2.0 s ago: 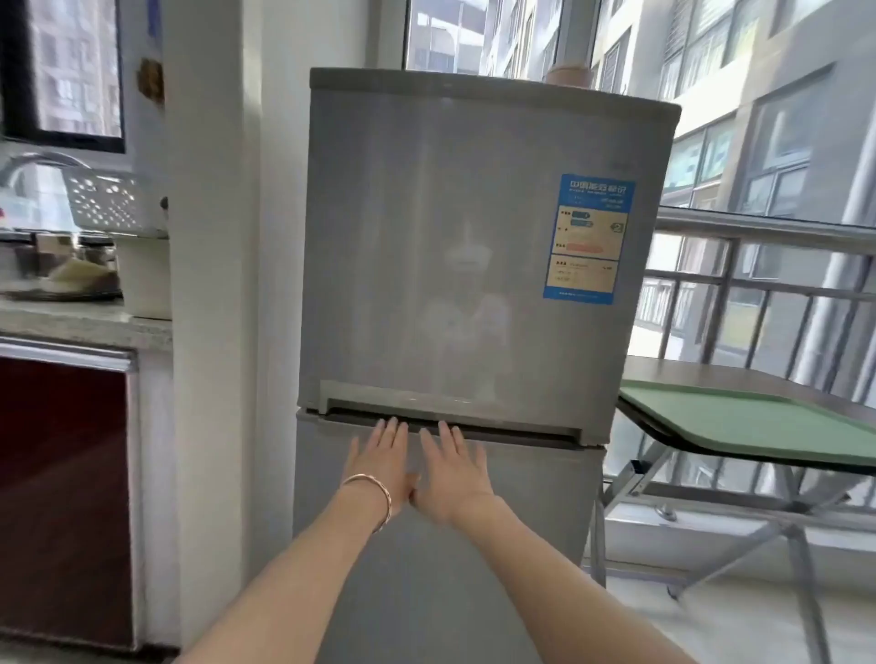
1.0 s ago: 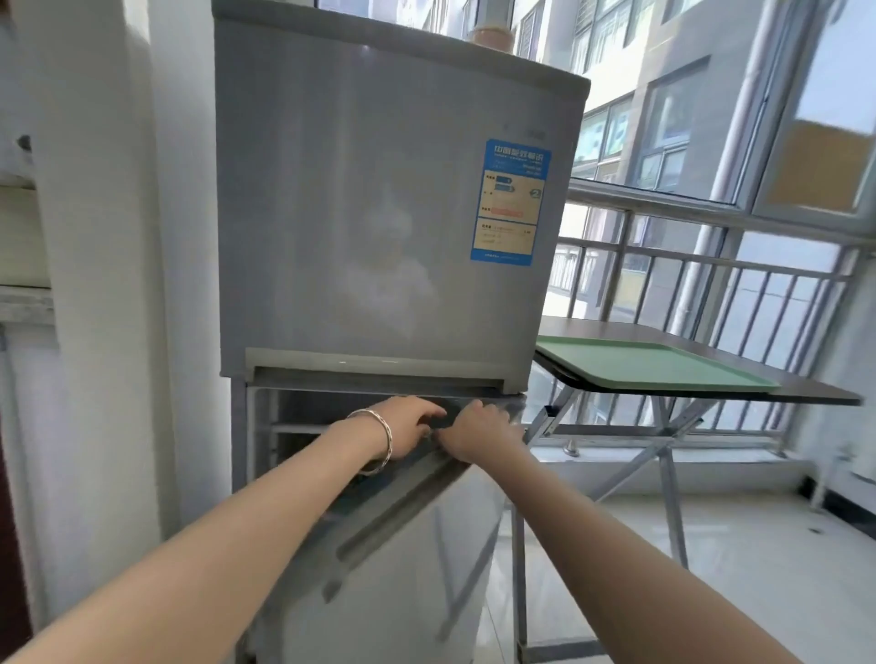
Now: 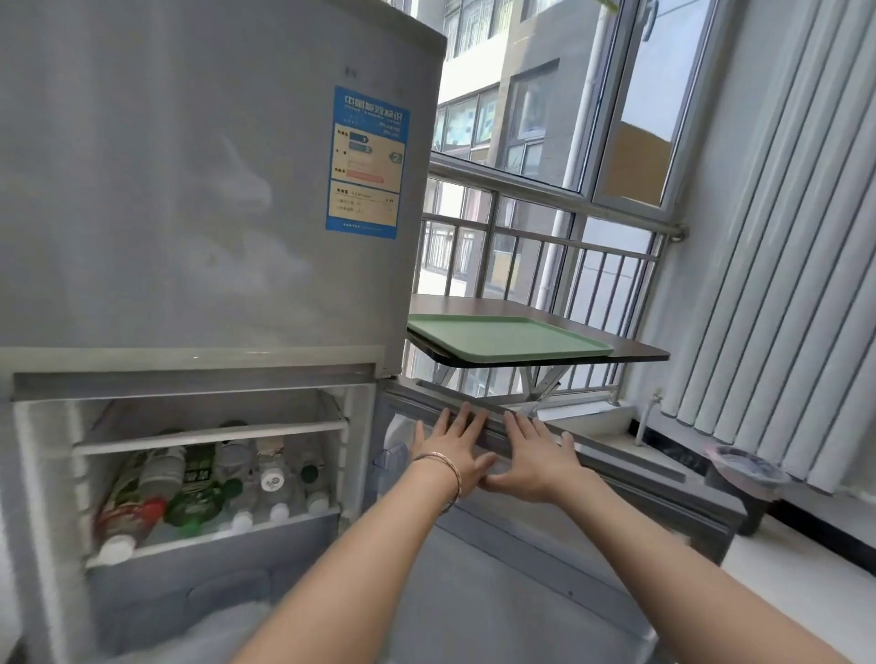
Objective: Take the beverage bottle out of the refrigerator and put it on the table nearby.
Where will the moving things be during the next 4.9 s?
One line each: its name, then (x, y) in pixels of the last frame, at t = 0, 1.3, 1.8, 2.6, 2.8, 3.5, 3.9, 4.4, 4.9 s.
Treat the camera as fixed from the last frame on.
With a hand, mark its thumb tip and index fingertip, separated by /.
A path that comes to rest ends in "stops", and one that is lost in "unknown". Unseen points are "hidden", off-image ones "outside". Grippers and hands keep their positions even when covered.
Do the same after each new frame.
gray lower refrigerator door: (534, 555) (485, 479) stops
unlabeled clear bottle with green cap: (308, 459) (302, 453) (309, 454) (313, 449) (364, 363) (456, 264) (440, 268) stops
left hand: (493, 450)/(482, 408) (277, 478)/(262, 452) (278, 494)/(266, 462) (345, 424)/(325, 404) (394, 333)/(368, 304) (456, 273)/(445, 277) (448, 280)/(424, 290) (436, 307)/(435, 321) (297, 474)/(289, 456)
right hand: (477, 477)/(509, 408) (285, 498)/(299, 463) (309, 487)/(310, 454) (340, 471)/(341, 451) (363, 436)/(349, 395) (437, 302)/(464, 279) (424, 307)/(441, 293) (431, 322)/(429, 313) (294, 500)/(294, 485)

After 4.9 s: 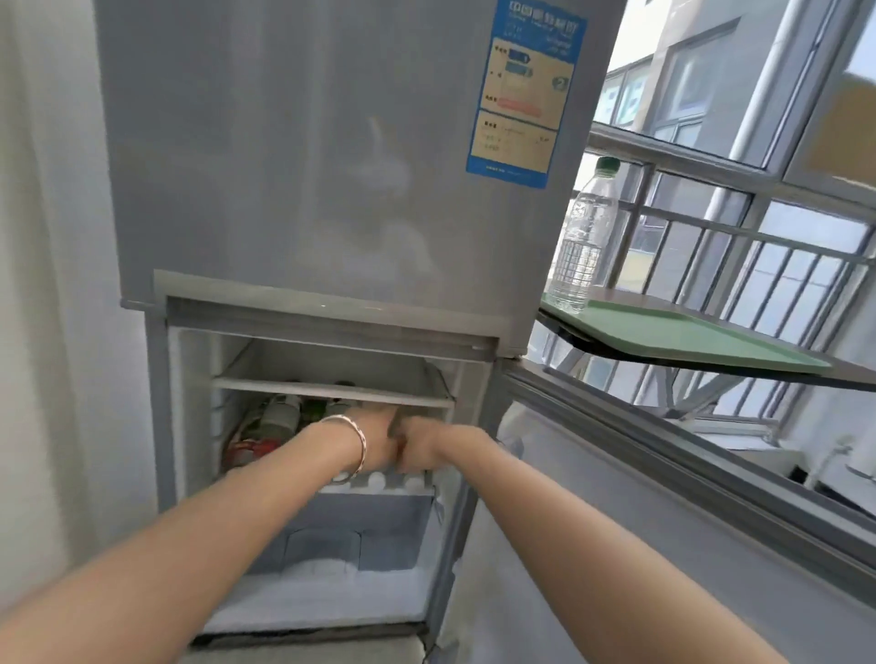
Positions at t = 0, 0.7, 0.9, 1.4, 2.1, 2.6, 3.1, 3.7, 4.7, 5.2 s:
squat bottle with cartoon label and white cap: (377, 430) (377, 424) (384, 425) (405, 455) (634, 225) (661, 258) (637, 253) (633, 262) stops
water bottle with green label and green cap: (342, 415) (342, 415) (342, 415) (342, 415) hidden hidden hidden hidden (341, 415) (353, 437)
left hand: (404, 446)/(396, 425) (360, 462)/(358, 423) (367, 461)/(364, 412) (419, 449)/(410, 410) (651, 177)/(593, 173) (671, 252)/(649, 282) (660, 253)/(643, 280) (509, 346)/(514, 333) (328, 467)/(325, 418) (343, 462)/(336, 405)
right hand: (397, 473)/(398, 457) (362, 456)/(362, 436) (391, 434)/(380, 413) (413, 432)/(418, 382) (590, 257)/(661, 242) (632, 276)/(685, 272) (623, 278)/(668, 269) (519, 321)/(509, 331) (335, 467)/(333, 434) (376, 442)/(362, 412)

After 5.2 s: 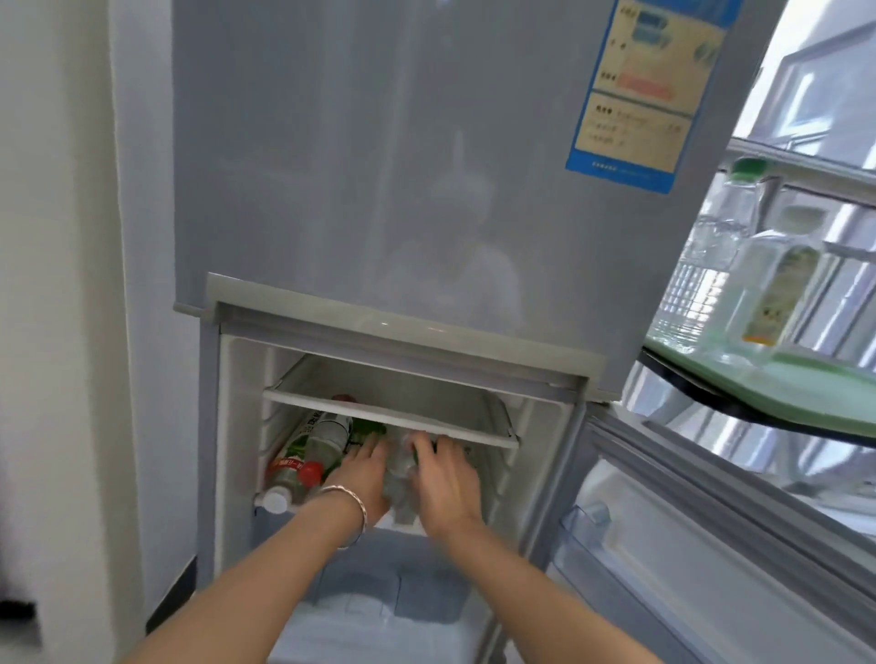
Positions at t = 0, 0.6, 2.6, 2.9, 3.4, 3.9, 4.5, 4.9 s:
water bottle with green label and green cap: (401, 468) (519, 417) (838, 284) stops
water bottle with red label and red cap: (324, 441) (324, 441) (324, 441) (324, 441) (324, 443) (323, 445) (339, 496) (521, 385)
left hand: (388, 498)/(385, 431) (569, 378)/(516, 356) (685, 321)/(666, 326) (456, 419)/(433, 407) unknown
right hand: (426, 480)/(413, 443) (486, 506)/(521, 405) (605, 336)/(622, 317) (415, 453)/(416, 434) (311, 490)/(313, 470) (345, 506)/(358, 435) (334, 560)/(362, 464) (512, 462)/(504, 401)

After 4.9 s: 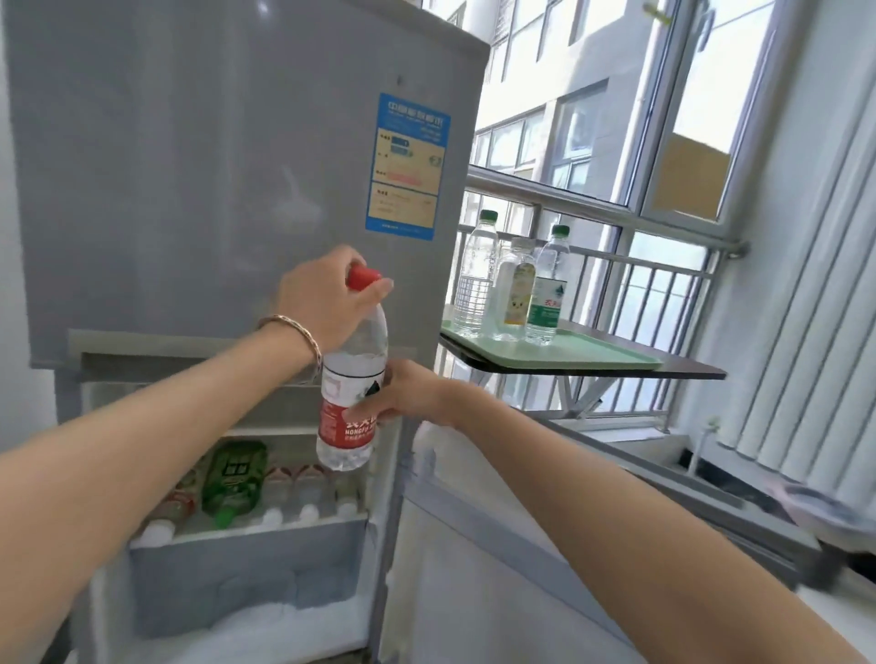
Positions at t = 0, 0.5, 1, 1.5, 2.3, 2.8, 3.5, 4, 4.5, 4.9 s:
water bottle with red label and red cap: (352, 376) (574, 263) (584, 291) stops
tall white-label green grape tea bottle: (172, 504) hidden hidden hidden hidden (178, 482) (181, 484) (220, 523) (412, 332) (517, 262)
left hand: (387, 275)/(365, 267) (557, 278)/(555, 263) (584, 321)/(584, 321) (578, 311)/(580, 321) (296, 461)/(292, 455) (181, 510)/(154, 500) (182, 501)/(148, 484) (250, 409)/(219, 418) (441, 222)/(412, 194) (520, 260)/(512, 260)
right hand: (350, 425)/(345, 390) (551, 293)/(556, 283) (566, 309)/(582, 306) (567, 312)/(587, 297) (290, 459)/(283, 453) (231, 529)/(204, 482) (237, 529)/(214, 473) (220, 559)/(224, 486) (406, 360)/(407, 338) (502, 278)/(511, 272)

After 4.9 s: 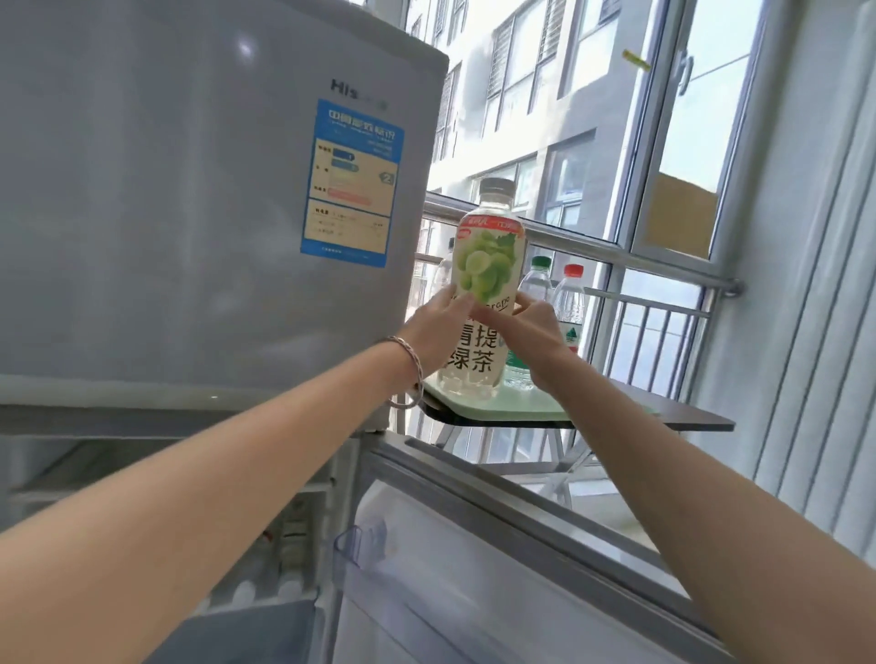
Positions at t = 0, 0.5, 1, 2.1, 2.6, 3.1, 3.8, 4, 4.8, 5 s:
tall white-label green grape tea bottle: (482, 292) (466, 312) stops
green plum tea bottle: (159, 551) (159, 551) (159, 551) (155, 549) (138, 592) (271, 404) (541, 325) (533, 332) (515, 338) (515, 338)
left hand: (481, 288)/(477, 290) (462, 312)/(464, 299) (298, 427)/(294, 426) (152, 582)/(111, 578) (135, 500)/(111, 535) (293, 259)/(270, 271) (550, 335)/(526, 312) (543, 349)/(528, 333) (372, 391)/(371, 389) (267, 507)/(243, 521)
right hand: (464, 310)/(478, 305) (446, 318)/(470, 315) (306, 420)/(303, 418) (200, 597)/(205, 537) outside/(182, 543) (260, 427)/(285, 399) (542, 334)/(561, 313) (530, 342)/(544, 328) (377, 383)/(360, 386) (269, 503)/(263, 493)

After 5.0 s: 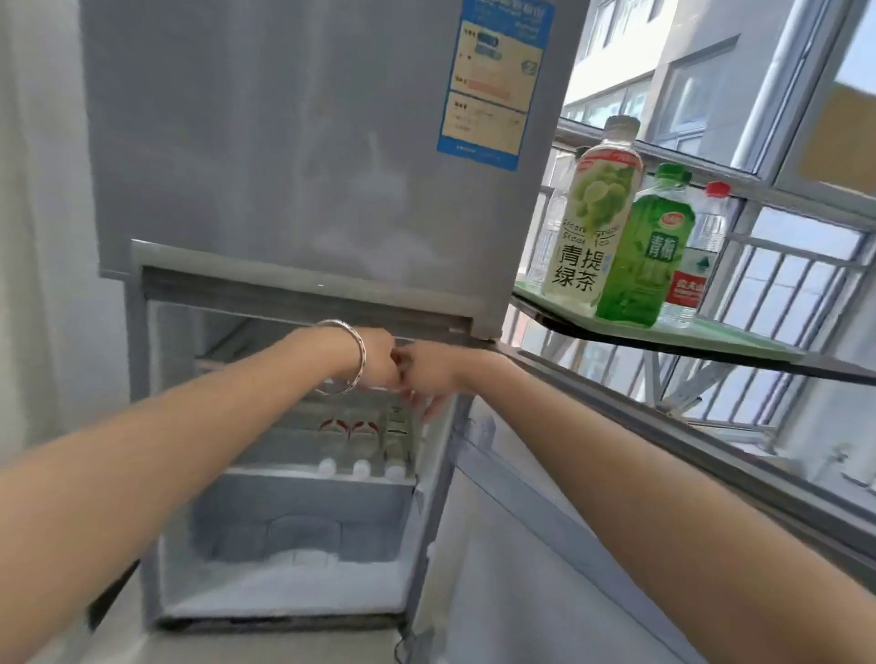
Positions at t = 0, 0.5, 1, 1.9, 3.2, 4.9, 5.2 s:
clear water bottle with white cap and red-white label: (331, 444) (329, 435) (320, 442) (416, 297) (706, 243) hidden (705, 246)
clear water bottle with white cap and red-white label: (363, 446) (363, 446) (363, 446) (363, 446) hidden (358, 444) (335, 437)
left hand: (399, 386)/(380, 395) (334, 456)/(326, 449) (327, 455)/(311, 463) (441, 159)/(419, 194) (731, 292)/(715, 301) (374, 470)/(361, 480) (340, 417)/(325, 432)
right hand: (398, 386)/(389, 380) (343, 466)/(347, 440) (353, 464)/(364, 431) (405, 317)/(414, 303) (685, 266)/(697, 265) (387, 468)/(394, 444) (354, 489)/(376, 432)

